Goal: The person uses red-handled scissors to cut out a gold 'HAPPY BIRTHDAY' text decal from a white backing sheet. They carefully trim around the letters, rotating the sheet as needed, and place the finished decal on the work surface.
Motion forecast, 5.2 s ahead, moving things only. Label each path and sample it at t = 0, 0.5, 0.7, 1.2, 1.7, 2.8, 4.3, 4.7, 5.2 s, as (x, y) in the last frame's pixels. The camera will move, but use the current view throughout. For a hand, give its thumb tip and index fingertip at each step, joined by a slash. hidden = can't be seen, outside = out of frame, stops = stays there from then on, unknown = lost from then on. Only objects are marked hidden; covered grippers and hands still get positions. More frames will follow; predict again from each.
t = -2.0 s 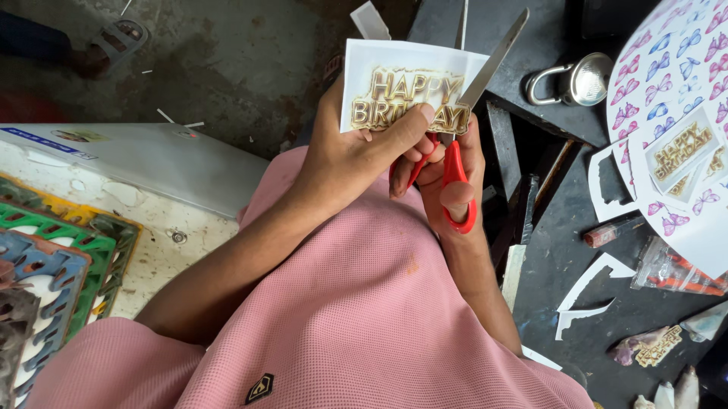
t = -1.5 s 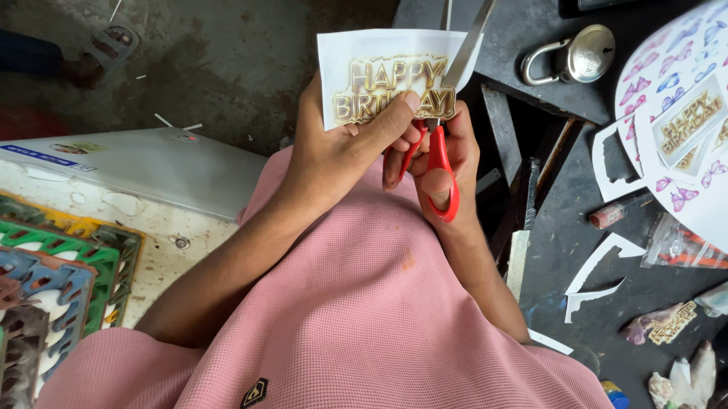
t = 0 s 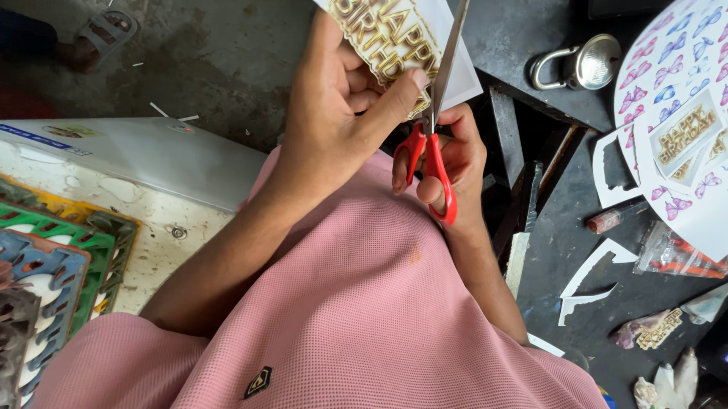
red-handled scissors: (429, 123) (420, 130) (420, 128) (422, 128) (422, 127) (474, 166) (467, 172) (460, 171) (465, 174)
gold HAPPY BIRTHDAY decal on white sheet: (398, 39) (401, 41) (403, 39) (407, 42) (410, 42) outside (555, 61) (541, 62) (544, 54)
left hand: (417, 72)/(382, 12) (409, 82)/(387, 11) (406, 82)/(388, 20) (411, 82)/(392, 16) (414, 79)/(397, 21) (420, 35)/outside (508, 69)/(546, 8) (495, 66)/(532, 13) (495, 61)/(524, 3)
right hand: (430, 192)/(429, 123) (426, 198)/(422, 124) (428, 197)/(420, 123) (418, 196)/(422, 121) (419, 197)/(424, 122) (474, 231)/(463, 165) (469, 237)/(459, 174) (457, 231)/(452, 174) (473, 249)/(452, 176)

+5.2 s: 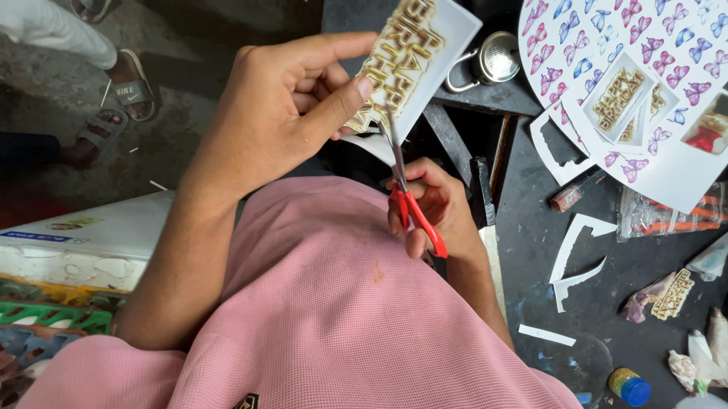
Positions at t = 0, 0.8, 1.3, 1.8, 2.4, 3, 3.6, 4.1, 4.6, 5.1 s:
red-handled scissors: (402, 182) (420, 153) (411, 162) (418, 173) (401, 188) (383, 172) (390, 160) (388, 160) stops
gold HAPPY BIRTHDAY decal on white sheet: (407, 68) (362, 120) (362, 128) (304, 76) (273, 89) (281, 98) (317, 116) (316, 115) stops
left hand: (368, 84)/(377, 34) (386, 149)/(378, 90) (394, 136)/(376, 85) (341, 101)/(293, 25) (292, 92)/(295, 85) (299, 102)/(305, 99) (338, 123)/(341, 113) (336, 121)/(337, 114) stops
right hand: (419, 247)/(397, 186) (425, 215)/(401, 157) (419, 226)/(392, 166) (434, 231)/(405, 174) (423, 246)/(393, 188) (393, 225)/(375, 175) (401, 217)/(385, 165) (396, 220)/(381, 167) (396, 217)/(381, 167) (388, 216)/(380, 164)

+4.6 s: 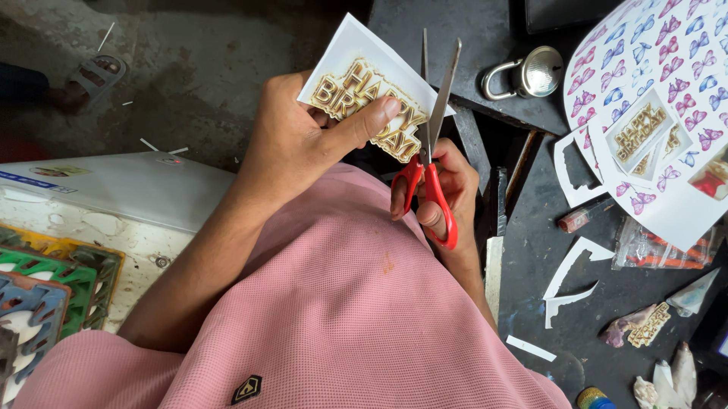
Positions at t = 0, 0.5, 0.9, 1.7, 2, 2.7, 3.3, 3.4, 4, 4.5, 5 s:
red-handled scissors: (427, 155) (424, 152) (423, 151) (425, 148) (431, 145) (438, 161) (437, 180) (436, 180) (443, 159) (443, 154) (439, 149)
gold HAPPY BIRTHDAY decal on white sheet: (367, 98) (367, 93) (369, 94) (379, 80) (396, 82) (426, 63) (445, 83) (446, 82) (416, 71) (406, 85) (400, 82)
left hand: (390, 108)/(388, 98) (389, 106)/(387, 99) (391, 101)/(387, 96) (391, 88)/(382, 55) (415, 109)/(368, 36) (427, 97)/(395, 4) (426, 114)/(439, 34) (429, 113)/(441, 24) (424, 109)/(396, 71) (424, 125)/(400, 74) (417, 123)/(398, 65)
right hand: (431, 216)/(414, 161) (421, 212)/(413, 158) (415, 210)/(415, 158) (406, 190)/(409, 157) (413, 180)/(415, 156) (429, 202)/(419, 169) (459, 234)/(426, 187) (461, 232)/(415, 185) (449, 206)/(416, 164) (445, 200)/(420, 159) (425, 194)/(421, 156)

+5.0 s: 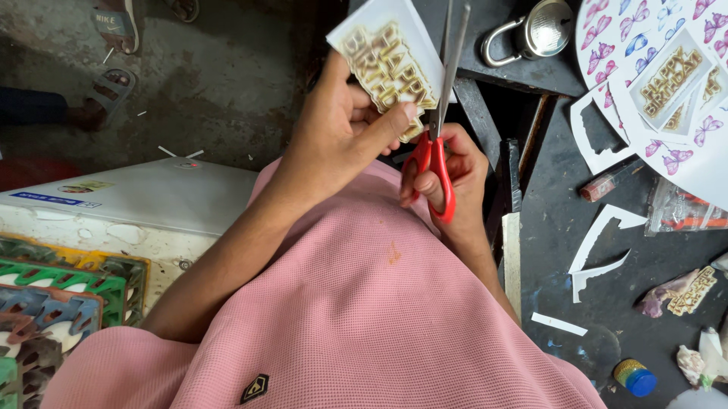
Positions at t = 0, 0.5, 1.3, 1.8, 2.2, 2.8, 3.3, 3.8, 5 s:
red-handled scissors: (435, 131) (420, 157) (415, 171) (413, 169) (410, 169) (406, 166) stops
gold HAPPY BIRTHDAY decal on white sheet: (387, 65) (355, 40) (422, 65) (423, 70) (420, 70) (414, 68) (415, 68) (413, 70) (407, 73)
left hand: (408, 106)/(383, 46) (351, 81)/(332, 0) (387, 99)/(389, 62) (386, 105)/(388, 62) (383, 106)/(386, 60) (378, 97)/(383, 59) (377, 97)/(384, 62) (375, 98)/(382, 65) (372, 101)/(378, 68)
right hand: (423, 179)/(419, 140) (418, 210)/(407, 164) (439, 227)/(404, 174) (432, 228)/(401, 177) (432, 227)/(399, 176) (425, 225)/(397, 174) (423, 223)/(398, 175) stops

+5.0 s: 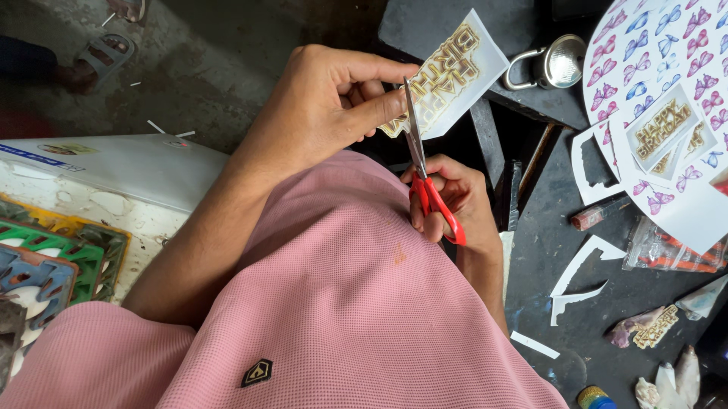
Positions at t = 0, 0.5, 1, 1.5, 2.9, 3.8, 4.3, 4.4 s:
red-handled scissors: (421, 169) (425, 172) (432, 158) (443, 146) (440, 142) (431, 149) stops
gold HAPPY BIRTHDAY decal on white sheet: (446, 77) (456, 66) (439, 39) (409, 78) (397, 75) (426, 45) (433, 49) (432, 50)
left hand: (408, 99)/(417, 69) (411, 92)/(419, 62) (405, 76)/(399, 50) (418, 123)/(408, 79) (427, 111)/(400, 61) (418, 107)/(385, 17) (418, 106)/(393, 13) (418, 108)/(393, 14)
right hand: (434, 223)/(408, 179) (434, 233)/(408, 176) (425, 209)/(407, 162) (432, 192)/(418, 151) (419, 197)/(416, 152) (411, 192)/(409, 159) stops

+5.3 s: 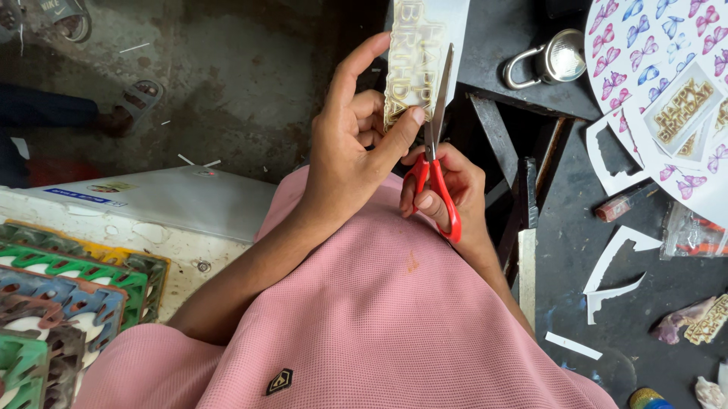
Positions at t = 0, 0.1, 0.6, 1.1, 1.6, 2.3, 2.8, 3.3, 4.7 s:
red-handled scissors: (431, 151) (432, 151) (431, 151) (432, 150) (421, 142) (414, 138) (411, 146) (419, 144) (430, 145)
gold HAPPY BIRTHDAY decal on white sheet: (421, 59) (422, 60) (424, 61) (425, 54) (405, 46) (395, 43) (384, 51) (388, 60) (390, 80)
left hand: (416, 114)/(380, 44) (415, 114)/(382, 40) (415, 115)/(384, 39) (418, 112)/(389, 34) (404, 106)/(374, 32) (391, 100)/(363, 30) (382, 77)/(373, 37) (389, 87)/(380, 53) (403, 104)/(400, 77)
right hand: (417, 197)/(410, 161) (419, 198)/(409, 161) (419, 198)/(408, 161) (422, 199)/(410, 161) (409, 192)/(402, 155) (397, 187)/(398, 151) (398, 200)/(399, 163) (419, 194)/(400, 161) (444, 199)/(405, 165)

